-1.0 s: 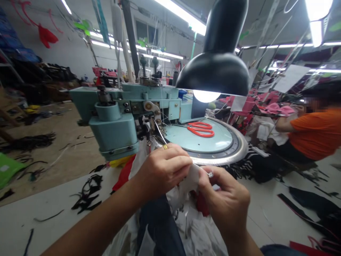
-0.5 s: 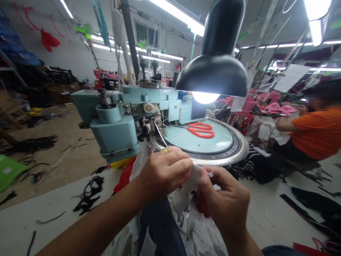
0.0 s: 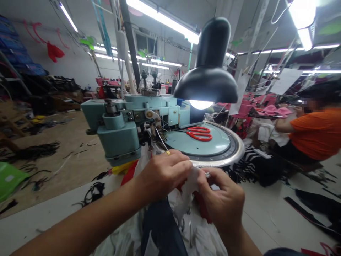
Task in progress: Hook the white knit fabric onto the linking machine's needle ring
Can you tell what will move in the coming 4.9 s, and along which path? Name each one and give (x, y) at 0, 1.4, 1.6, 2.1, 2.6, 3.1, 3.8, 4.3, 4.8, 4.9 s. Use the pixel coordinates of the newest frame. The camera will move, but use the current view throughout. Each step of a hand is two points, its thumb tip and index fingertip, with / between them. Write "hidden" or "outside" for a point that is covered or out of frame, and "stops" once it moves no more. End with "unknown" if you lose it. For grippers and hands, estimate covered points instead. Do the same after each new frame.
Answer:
white knit fabric strip: (186, 189) (190, 190) (190, 190) (191, 192) (195, 191) (190, 181) (196, 180) (196, 181) (196, 183) (196, 184)
left hand: (191, 171)/(192, 168) (201, 170)/(199, 168) (201, 170)/(199, 168) (204, 171)/(202, 169) (205, 169)/(206, 168) (177, 172)/(168, 165) (195, 166)/(202, 165) (195, 166)/(202, 164) (196, 165)/(204, 163) (193, 166)/(201, 163)
right hand: (201, 173)/(200, 175) (208, 173)/(206, 172) (208, 172)/(206, 172) (209, 172)/(205, 171) (207, 173)/(203, 176) (203, 185)/(204, 182) (201, 168)/(199, 174) (199, 169)/(197, 173) (200, 169)/(197, 172) (201, 167)/(199, 175)

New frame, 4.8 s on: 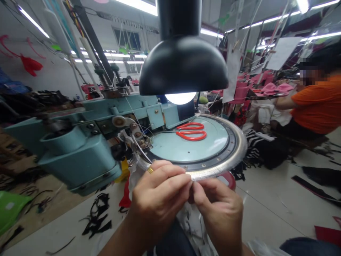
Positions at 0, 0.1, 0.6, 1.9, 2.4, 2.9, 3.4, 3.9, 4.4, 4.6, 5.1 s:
white knit fabric strip: (189, 206) (189, 207) (170, 207) (172, 201) (175, 202) (178, 200) (178, 203) (179, 202) (180, 203) (179, 202) (181, 204)
left hand: (187, 181)/(195, 178) (183, 182)/(192, 179) (165, 186)/(163, 187) (167, 185)/(174, 182) (171, 188)/(176, 182) (170, 189)/(176, 183) (169, 189)/(175, 183) (168, 190)/(175, 181) (170, 189)/(177, 182) (169, 189)/(178, 181) (175, 190)/(183, 180)
right hand: (193, 182)/(191, 186) (195, 179)/(194, 189) (177, 202)/(177, 187) (182, 187)/(179, 191) (185, 185)/(183, 191) (189, 187)/(186, 192) (191, 192)/(189, 196) (190, 193)/(185, 194) (191, 191)/(186, 192) (190, 189)/(185, 191) (192, 187)/(189, 191)

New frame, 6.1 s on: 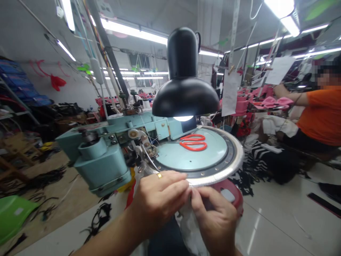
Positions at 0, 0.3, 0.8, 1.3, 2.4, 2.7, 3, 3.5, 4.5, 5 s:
white knit fabric strip: (187, 210) (187, 212) (187, 203) (238, 242) (199, 206) (198, 202) (197, 202) (201, 210) (192, 220) (195, 217)
left hand: (188, 191)/(190, 186) (189, 190)/(193, 183) (203, 231)/(196, 226) outside/(263, 242) (199, 195)/(201, 199) (196, 191)/(200, 197) (195, 189)/(200, 195) (193, 187)/(195, 204) (195, 181)/(196, 185) unknown
right hand: (194, 192)/(191, 196) (195, 191)/(192, 199) outside (262, 244)/(250, 217) (203, 195)/(199, 195) (202, 188)/(199, 188) (202, 187)/(199, 185) (206, 192)/(207, 197) (208, 193)/(206, 192) (212, 189)/(210, 189)

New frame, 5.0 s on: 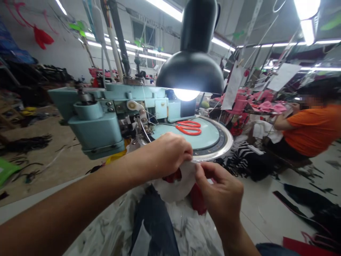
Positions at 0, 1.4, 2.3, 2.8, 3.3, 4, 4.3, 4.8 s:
white knit fabric strip: (179, 186) (179, 184) (170, 178) (174, 181) stops
right hand: (198, 166)/(196, 166) (199, 164)/(197, 170) (175, 173)/(175, 164) (184, 168)/(181, 167) (190, 167)/(187, 167) (190, 168)/(186, 169) (192, 168)/(186, 169) (192, 166)/(188, 169)

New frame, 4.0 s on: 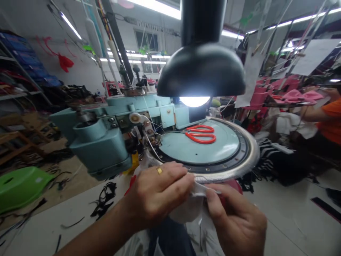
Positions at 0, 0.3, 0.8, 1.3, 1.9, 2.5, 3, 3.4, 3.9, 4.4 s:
white knit fabric strip: (191, 205) (191, 206) (191, 205) (190, 203) (189, 204) (190, 207) (186, 204) (183, 204) (167, 179) (167, 179)
left hand: (189, 190)/(194, 181) (191, 188)/(197, 181) (197, 187)/(199, 184) (199, 188)/(204, 184) (201, 187)/(205, 182) (203, 187)/(207, 183) (198, 189)/(203, 183) (195, 187)/(200, 181) (196, 203)/(190, 180) outside
right hand: (208, 191)/(203, 192) (211, 191)/(203, 192) (211, 189)/(205, 192) (212, 187)/(206, 189) (214, 185)/(206, 190) (214, 188)/(206, 191) (207, 190)/(200, 195) (202, 187)/(197, 200) outside outside

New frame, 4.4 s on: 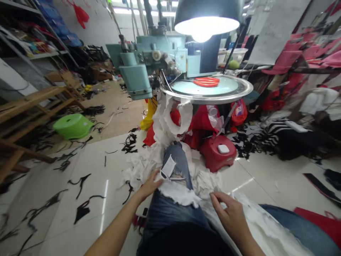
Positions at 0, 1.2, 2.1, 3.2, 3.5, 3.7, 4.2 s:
ragged white knit fabric piece: (178, 193) (206, 156) (195, 134) (184, 178) stops
white knit fabric panel: (256, 220) (256, 220) (256, 220) (256, 220) (256, 220) (280, 230) (324, 186)
left hand: (165, 177)/(163, 172) (205, 139)/(214, 134) (192, 118)/(193, 110) unknown
right hand: (212, 196)/(209, 198) (225, 156)/(217, 145) (206, 116)/(205, 123) (253, 213)/(251, 199) (296, 217)/(296, 218) (296, 215)/(294, 215) (322, 171)/(307, 167)

